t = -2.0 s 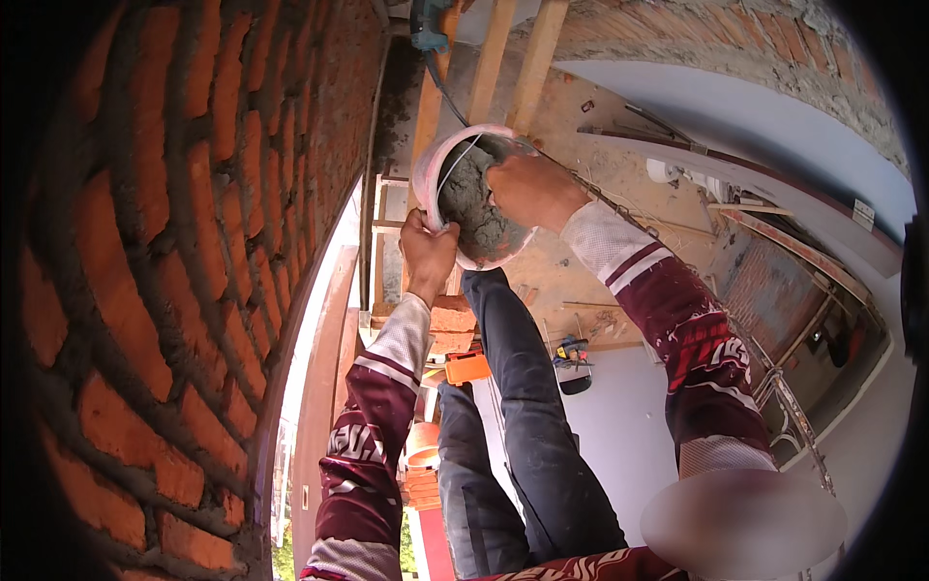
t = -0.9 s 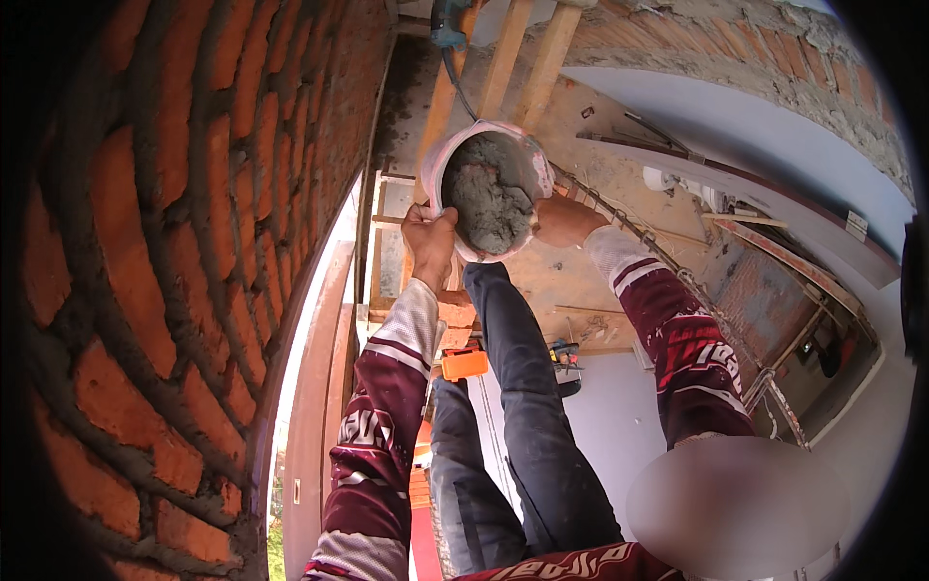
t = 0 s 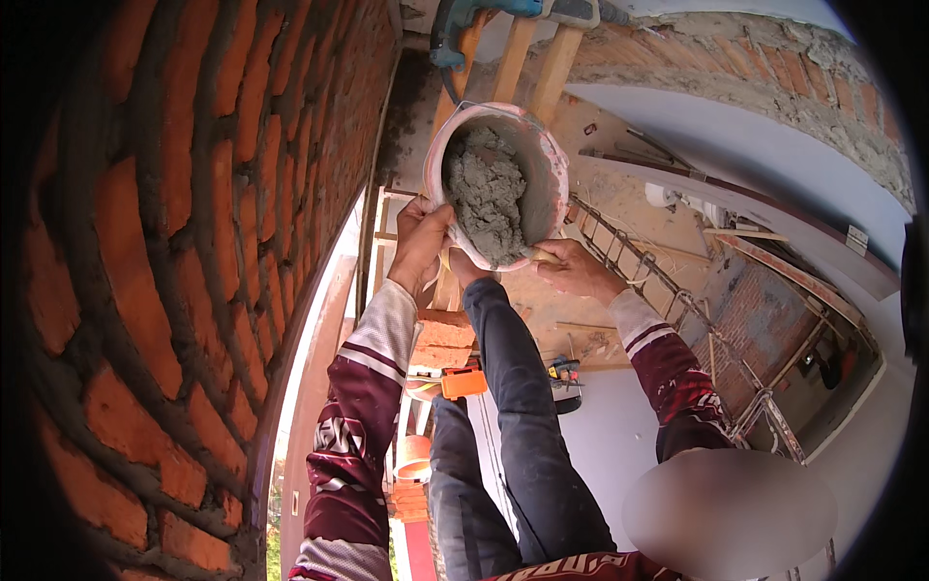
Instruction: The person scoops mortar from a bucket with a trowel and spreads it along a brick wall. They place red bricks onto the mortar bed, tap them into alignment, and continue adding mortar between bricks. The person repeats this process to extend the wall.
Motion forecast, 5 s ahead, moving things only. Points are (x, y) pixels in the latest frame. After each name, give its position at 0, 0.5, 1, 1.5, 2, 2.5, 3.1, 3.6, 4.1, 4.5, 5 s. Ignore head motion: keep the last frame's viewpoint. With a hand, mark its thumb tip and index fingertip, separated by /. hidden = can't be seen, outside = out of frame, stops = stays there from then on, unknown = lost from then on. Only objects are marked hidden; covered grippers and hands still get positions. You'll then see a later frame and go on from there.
pink mortar bucket: (496, 186) (497, 161) (479, 185) stops
wooden-handled trowel: (528, 253) (543, 227) (562, 258) hidden hidden hidden hidden hidden hidden hidden hidden
left hand: (449, 208)/(445, 208) (452, 207)/(447, 196) (438, 247)/(416, 240) (400, 434)/(393, 430) (405, 484)/(401, 478) (394, 492)/(388, 484) (397, 503)/(391, 497) (415, 516)/(411, 508) (414, 504)/(409, 497) (421, 515)/(416, 507) (415, 522)/(411, 513)
right hand: (535, 266)/(531, 260) (548, 239)/(548, 244) (567, 277)/(559, 274) unknown

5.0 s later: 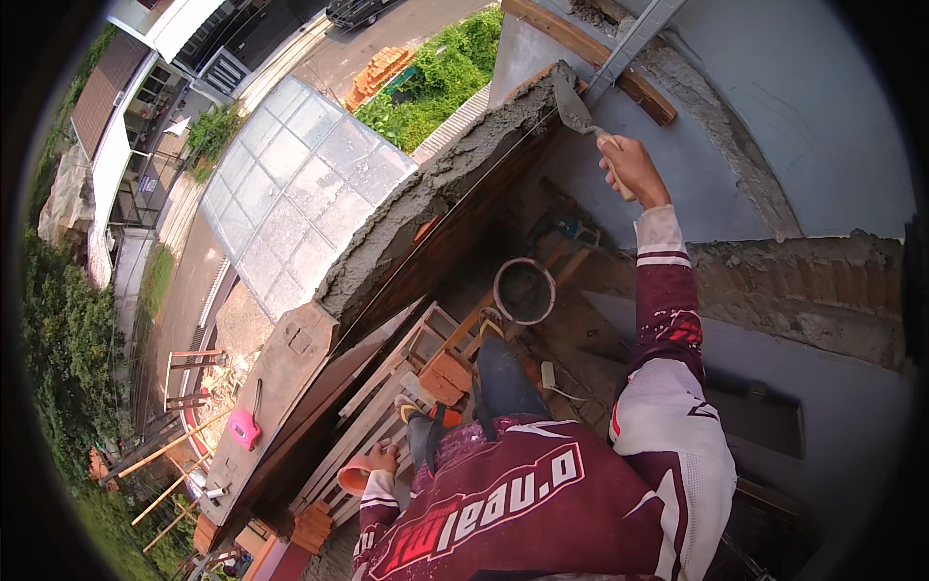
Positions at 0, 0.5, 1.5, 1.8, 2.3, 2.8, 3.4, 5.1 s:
pink mortar bucket: (524, 290) (524, 290) (523, 289) (526, 287) (425, 346) (355, 432) (345, 444) (399, 413)
wooden-handled trowel: (586, 125) (535, 323) (531, 297) (535, 300) (483, 339) (419, 405) (408, 421) (535, 207)
left hand: (395, 443)/(391, 443) (402, 437)/(399, 436) (504, 309)/(499, 307) (504, 313)/(505, 309) (440, 374)/(436, 369) (394, 445)/(390, 450) (388, 464)/(384, 467) (383, 434)/(378, 427)
right hand: (601, 141)/(599, 156) (538, 321)/(542, 322) (533, 304)/(536, 301) (541, 307)/(541, 303) (492, 353)/(492, 338) (424, 416)/(423, 401) (412, 430)/(408, 413) (543, 222)/(537, 233)

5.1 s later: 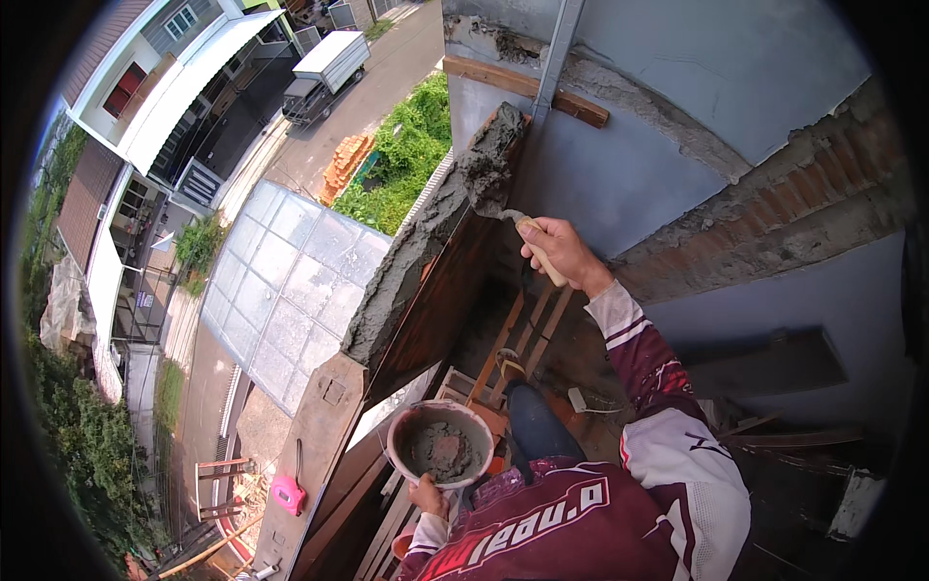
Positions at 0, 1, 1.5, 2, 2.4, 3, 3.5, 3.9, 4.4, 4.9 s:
pink mortar bucket: (440, 443) (430, 458) (434, 462) (437, 448) (431, 435) (438, 449) (450, 449) (448, 446) (438, 450) (452, 434)
wooden-handled trowel: (512, 216) (530, 136) (528, 130) (502, 168) (528, 191) (543, 142) (480, 144) (456, 172) (479, 187) (504, 147)
left hand: (429, 476)/(422, 472) (434, 491)/(432, 492) (445, 495)/(440, 493) (437, 480)/(433, 479) (432, 470)/(426, 469) (442, 479)/(439, 479) (456, 480)/(449, 479) (453, 477)/(447, 477) (441, 479)/(436, 479) (448, 461)/(436, 462)
right hand: (522, 225)/(521, 238) (538, 156)/(545, 157) (536, 137)/(542, 151) (524, 172)/(532, 183) (537, 191)/(528, 200) (551, 178)/(556, 166) (498, 140)/(506, 142) (487, 198)/(487, 187) (503, 201)/(513, 191) (525, 167)/(538, 162)

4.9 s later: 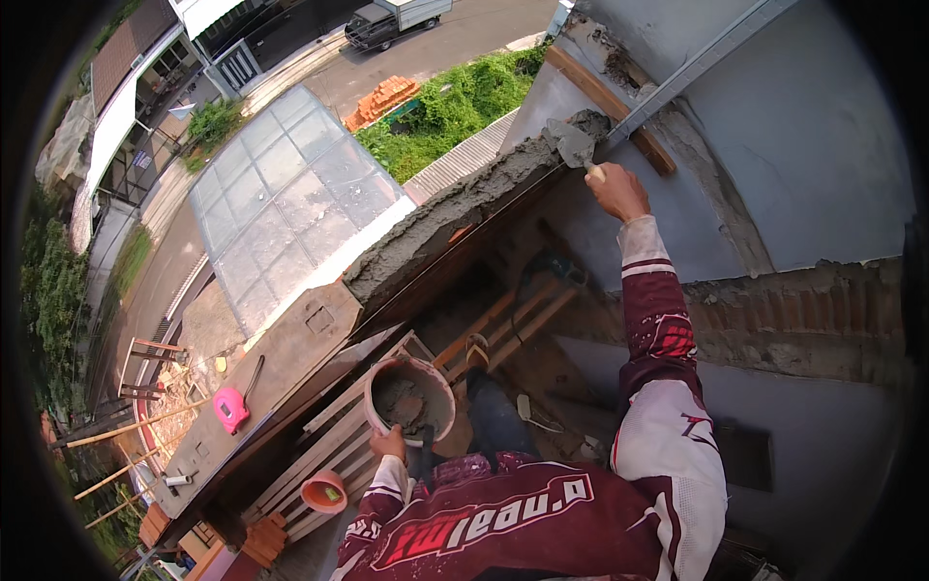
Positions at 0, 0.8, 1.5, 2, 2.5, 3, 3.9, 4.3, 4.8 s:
pink mortar bucket: (409, 399) (412, 398) (437, 388) (434, 394) (411, 397) (371, 424) (386, 408) (381, 415) (389, 417)
wooden-handled trowel: (579, 153) (438, 383) (454, 370) (437, 407) (533, 297) (586, 147) (588, 149) (579, 130) (590, 113)
left hand: (397, 425)/(384, 421) (387, 394)/(378, 361) (420, 380)/(423, 342) (404, 390)/(405, 376) (392, 415)/(387, 412) (361, 457)/(356, 458) (378, 443)/(373, 441) (374, 445)/(367, 442) (385, 452)/(379, 450)
right hand: (592, 179)/(602, 180) (449, 391)/(458, 386) (456, 383)/(466, 377) (452, 427)/(457, 419) (543, 329)/(545, 326) (597, 137)/(582, 139) (579, 135)/(585, 147) (592, 138)/(602, 144) (598, 121)/(601, 124)

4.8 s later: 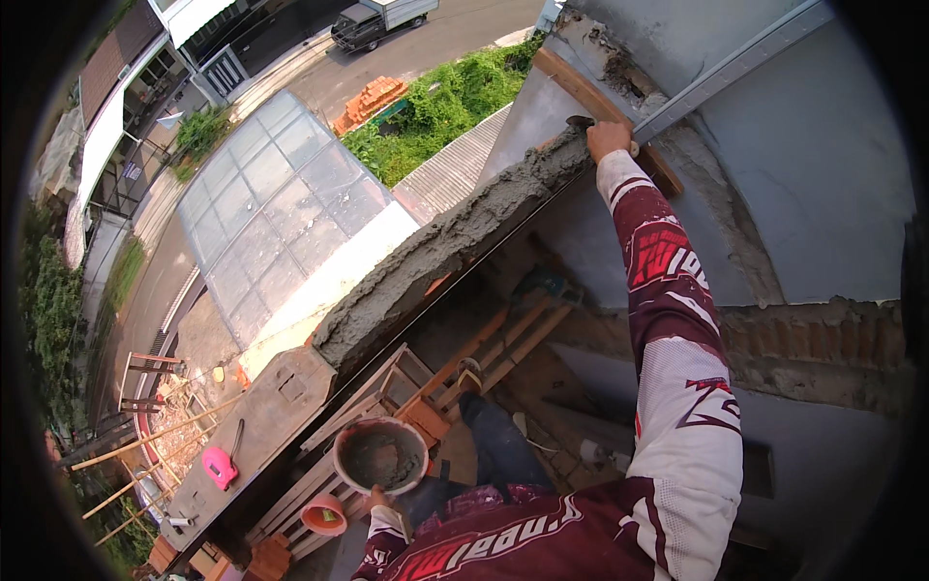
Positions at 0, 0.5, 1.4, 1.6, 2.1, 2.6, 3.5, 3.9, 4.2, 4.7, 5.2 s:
pink mortar bucket: (380, 456) (395, 442) (394, 444) (400, 433) (443, 389) (532, 343) (536, 324) stops
wooden-handled trowel: (585, 126) (557, 174) (517, 243) (476, 280) (470, 406) (532, 363) (525, 337) stops
left hand: (379, 488)/(373, 484) (386, 471)/(379, 470) (378, 476)/(371, 474) (384, 465)/(378, 464) (428, 419)/(418, 418) (508, 360)/(505, 355) (387, 454)/(381, 460) (384, 515)/(347, 499) (381, 513)/(347, 495) (371, 515)/(336, 497) (367, 508)/(330, 493)
right hand: (595, 135)/(597, 138) (576, 227)/(584, 208) (513, 262)/(518, 260) (475, 302)/(483, 296) (483, 431)/(489, 420) (524, 377)/(527, 374) (454, 390)/(453, 397) (430, 441)/(435, 424) (454, 459)/(478, 448) (431, 414)/(436, 404) (427, 425)/(433, 406)

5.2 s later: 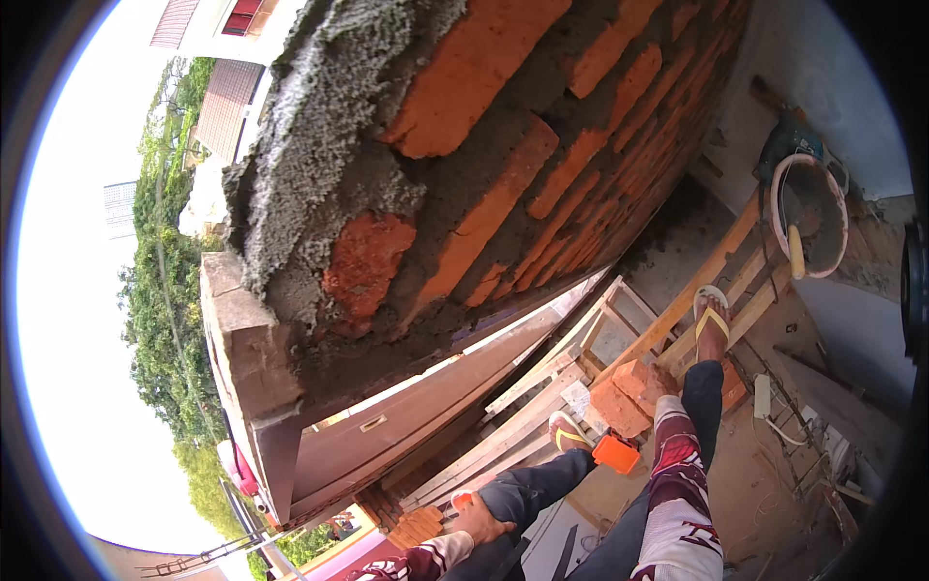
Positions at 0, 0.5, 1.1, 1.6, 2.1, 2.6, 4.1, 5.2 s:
red brick: (639, 385) (657, 420) outside hidden (303, 73) (325, 137) (339, 145) (333, 167)
left hand: (515, 524)/(469, 495) (552, 516)/(527, 469) outside/(321, 535) (73, 232)/(137, 192) (460, 550)/(468, 533) outside (501, 569)/(503, 563) (499, 560)/(505, 551)
right hand: (640, 395)/(652, 366) (665, 448)/(687, 405) unknown

